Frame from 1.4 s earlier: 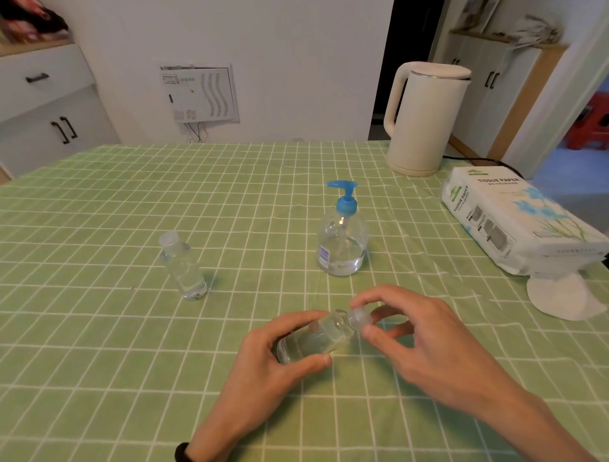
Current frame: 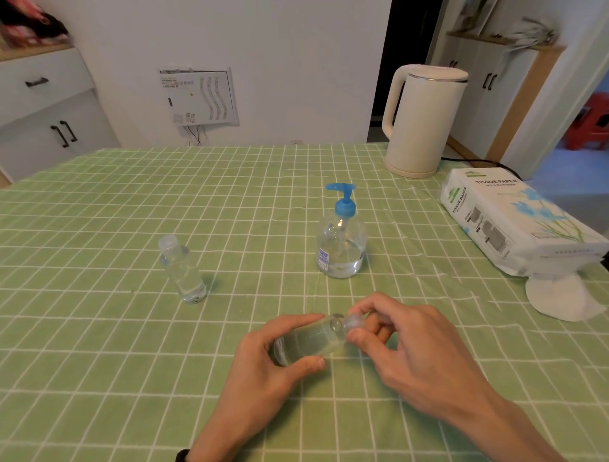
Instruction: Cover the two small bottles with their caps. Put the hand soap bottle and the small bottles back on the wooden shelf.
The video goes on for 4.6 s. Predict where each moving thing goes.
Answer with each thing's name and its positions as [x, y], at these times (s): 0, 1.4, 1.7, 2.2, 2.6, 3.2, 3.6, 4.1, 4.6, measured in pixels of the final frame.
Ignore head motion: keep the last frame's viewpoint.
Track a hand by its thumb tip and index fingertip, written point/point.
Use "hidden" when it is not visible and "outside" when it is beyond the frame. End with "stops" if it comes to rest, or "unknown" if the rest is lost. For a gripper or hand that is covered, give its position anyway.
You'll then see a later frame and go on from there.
small clear bottle: [313, 340] [161, 282] [165, 277] [150, 338] outside hidden hidden outside hidden
small clear bottle: [183, 271] [179, 259] [189, 259] [179, 318] outside hidden hidden hidden hidden
hand soap bottle with blue pump: [342, 241] [341, 235] [342, 239] [336, 279] [230, 390] outside outside outside hidden
left hand: [323, 360]/[321, 316] [204, 293]/[195, 250] [207, 281]/[200, 260] [196, 327]/[179, 293] outside unknown
right hand: [348, 334]/[351, 330] [311, 262]/[355, 207] [315, 259]/[347, 221] [309, 296]/[343, 250] [201, 440]/[216, 339] unknown

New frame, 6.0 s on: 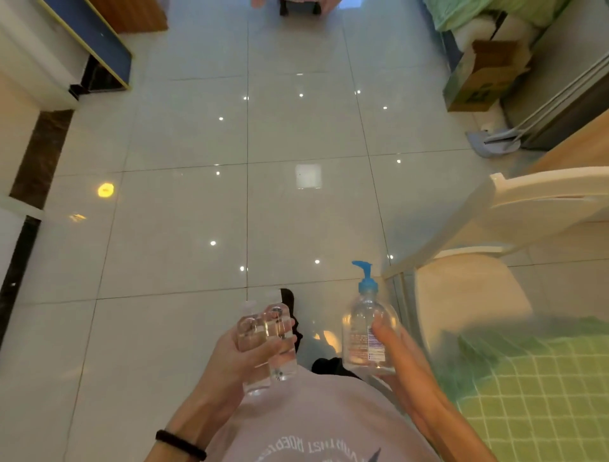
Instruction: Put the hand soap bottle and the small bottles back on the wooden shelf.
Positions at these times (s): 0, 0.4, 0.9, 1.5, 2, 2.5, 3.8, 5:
small clear bottle: [253, 351] [247, 213] [320, 121] [407, 42] [483, 3] outside outside outside
small clear bottle: [280, 339] [271, 210] [340, 125] [423, 50] [496, 13] [607, 9] outside outside
hand soap bottle with blue pump: [370, 332] [339, 219] [394, 135] [470, 79] [534, 29] outside outside outside
left hand: [289, 347]/[287, 323] [275, 211]/[275, 203] [348, 114]/[345, 127] [431, 43]/[424, 58] [498, 9]/[502, 20] outside/[606, 25] outside outside
right hand: [378, 328]/[367, 306] [337, 208]/[344, 211] [401, 120]/[403, 133] [478, 65]/[475, 79] [544, 16]/[536, 38] outside outside outside

